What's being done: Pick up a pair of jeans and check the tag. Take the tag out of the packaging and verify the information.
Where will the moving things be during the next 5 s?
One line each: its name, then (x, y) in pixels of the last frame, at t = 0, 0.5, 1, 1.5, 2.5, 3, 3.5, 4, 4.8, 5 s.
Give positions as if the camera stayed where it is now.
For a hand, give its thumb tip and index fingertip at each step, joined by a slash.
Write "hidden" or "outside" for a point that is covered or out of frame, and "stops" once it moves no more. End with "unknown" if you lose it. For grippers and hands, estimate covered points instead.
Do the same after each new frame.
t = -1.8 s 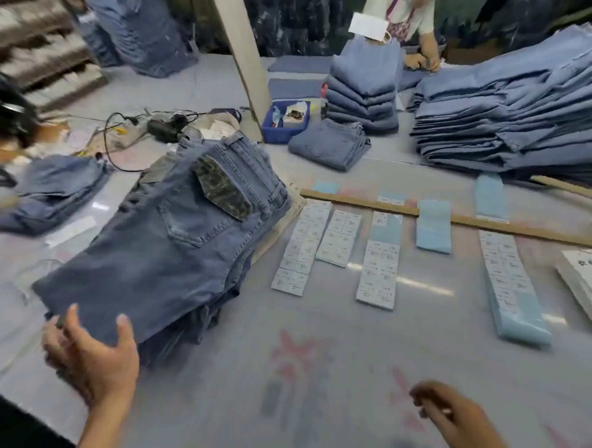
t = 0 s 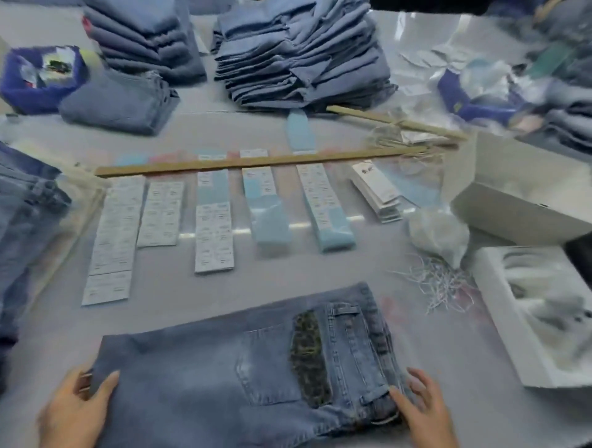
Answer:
blue jeans with camouflage pocket flap: (250, 374) (259, 372) (257, 380) (247, 381) (249, 372) (249, 337) stops
blue backing strip with many M stickers: (214, 220) (214, 220) (214, 220) (214, 220) (214, 220) (214, 220) (214, 220) (219, 222) (219, 230) (220, 231)
left hand: (112, 381)/(96, 371) (359, 349)/(352, 298) (341, 333)/(328, 348) (316, 339)/(313, 357) (375, 323)/(369, 300) (350, 341)/(355, 329) (298, 300)/(305, 287) (217, 226)/(208, 207) (214, 222)/(215, 207) (196, 191)/(201, 184)
right hand: (392, 400)/(404, 376) (342, 405)/(335, 404) (354, 393)/(356, 369) (339, 387)/(338, 389) (372, 366)/(381, 352) unknown

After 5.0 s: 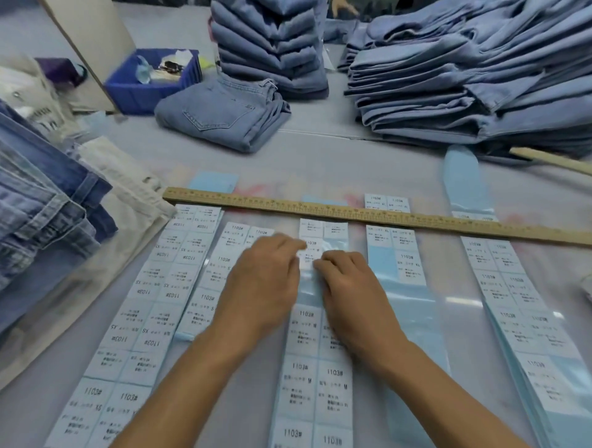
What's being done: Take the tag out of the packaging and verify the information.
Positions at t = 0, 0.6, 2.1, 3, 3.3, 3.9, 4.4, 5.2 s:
small white size sticker: (312, 251) hidden outside (301, 349) (352, 286) (328, 313) (456, 390) hidden
blue backing strip with many M stickers: (314, 333) (320, 344) (328, 363) stops
blue backing strip with few stickers: (409, 309) (409, 309) (422, 401) (372, 337) (414, 346) (454, 359) stops
left hand: (294, 257)/(303, 244) (320, 288)/(311, 282) outside (278, 396)/(269, 380) (336, 310)/(330, 301) (307, 343)/(305, 334) outside/(458, 439) unknown
right hand: (333, 289)/(319, 270) (333, 294)/(334, 304) (462, 428)/(437, 418) (388, 269)/(396, 249) (398, 265)/(390, 242) (482, 245)/(455, 239) (468, 422)/(467, 433) unknown

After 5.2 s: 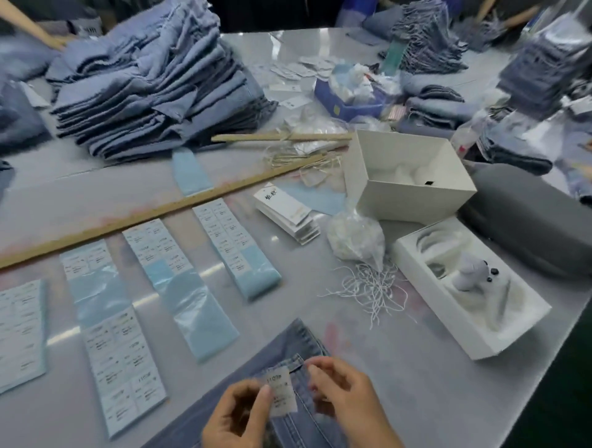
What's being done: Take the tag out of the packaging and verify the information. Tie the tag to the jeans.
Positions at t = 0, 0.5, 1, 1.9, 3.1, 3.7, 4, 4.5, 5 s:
white hang tag: (282, 203) (282, 203) hidden hidden (223, 396) (259, 424) (275, 424) (278, 418) (271, 395)
small white size sticker: (280, 392) hidden hidden hidden (242, 388) (262, 421) (274, 415) (287, 410) hidden
white tag string: hidden hidden hidden hidden hidden hidden (326, 297) (265, 368) (269, 369)

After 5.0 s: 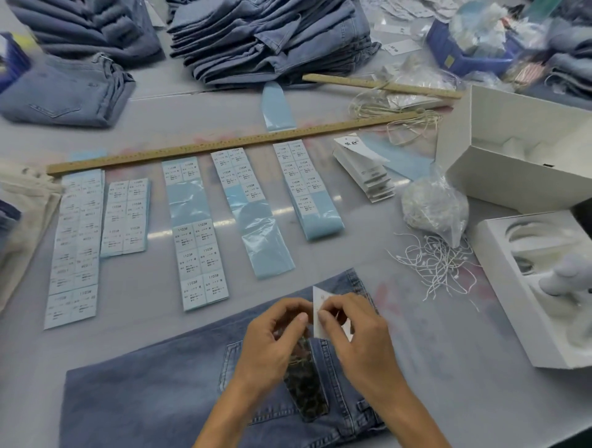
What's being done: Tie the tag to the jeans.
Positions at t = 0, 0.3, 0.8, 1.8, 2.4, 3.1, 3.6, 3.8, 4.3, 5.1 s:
white hang tag: (328, 314) (345, 320) (374, 329) (468, 358) (468, 358) (468, 358) (468, 358) (468, 358) (419, 356) (415, 351)
white tag string: (323, 299) (327, 300) (402, 324) (331, 309) (335, 310) (337, 311) (334, 302) (335, 301) (334, 296) (341, 296)
left hand: (306, 312)/(314, 308) (330, 324)/(328, 323) (398, 342)/(406, 340) (323, 298)/(333, 304) (326, 308)/(336, 310) (330, 309)/(337, 306) (331, 308)/(338, 296) (330, 302)/(333, 298) (313, 268)/(314, 271) (328, 266)/(333, 263)
right hand: (321, 314)/(322, 314) (332, 327)/(331, 329) (410, 346)/(411, 310) (334, 315)/(334, 315) (337, 310)/(335, 306) (337, 317)/(332, 303) (335, 308)/(336, 311) (335, 311)/(332, 306) (355, 323)/(352, 302) (366, 319)/(362, 313)

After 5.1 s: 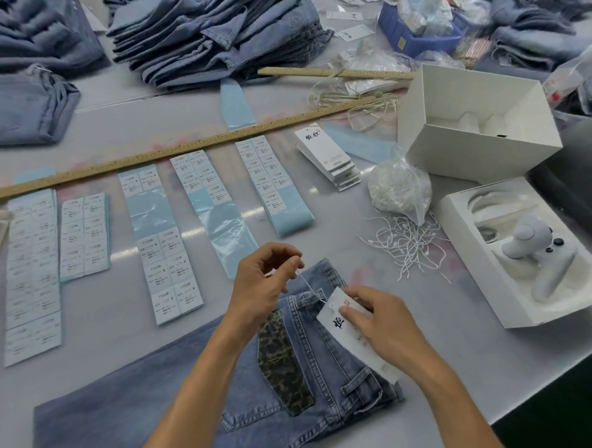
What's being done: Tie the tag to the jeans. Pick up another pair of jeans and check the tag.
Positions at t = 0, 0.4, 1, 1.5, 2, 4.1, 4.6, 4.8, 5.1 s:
dark faded jeans: hidden hidden hidden hidden hidden outside hidden outside (259, 393)
white hang tag: (359, 334) (346, 326) (333, 335) (329, 340) (327, 337) hidden hidden (336, 314) (336, 314)
white tag string: (311, 287) (311, 287) (319, 296) (321, 306) (318, 305) hidden (296, 304) (296, 304) hidden
left hand: (295, 260)/(299, 256) (306, 268)/(311, 263) (315, 302)/(322, 297) (317, 307)/(319, 307) (311, 305)/(315, 306) outside unknown
right hand: (340, 307)/(335, 301) (322, 321)/(324, 305) (326, 307)/(323, 305) (328, 309)/(326, 310) (321, 312)/(319, 310) (208, 288)/(192, 288) outside unknown

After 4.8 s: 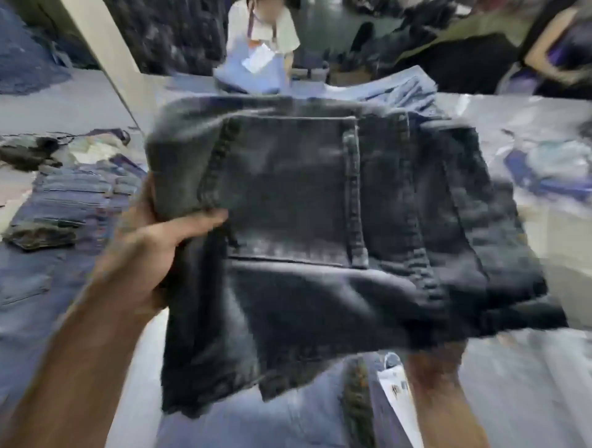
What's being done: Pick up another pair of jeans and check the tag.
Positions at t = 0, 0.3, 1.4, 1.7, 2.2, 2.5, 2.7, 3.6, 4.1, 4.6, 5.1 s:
dark faded jeans: (289, 290) (343, 417) (333, 414) (331, 415) (318, 412) (321, 408) (320, 405) (317, 414) (316, 420) (314, 417) (316, 409)

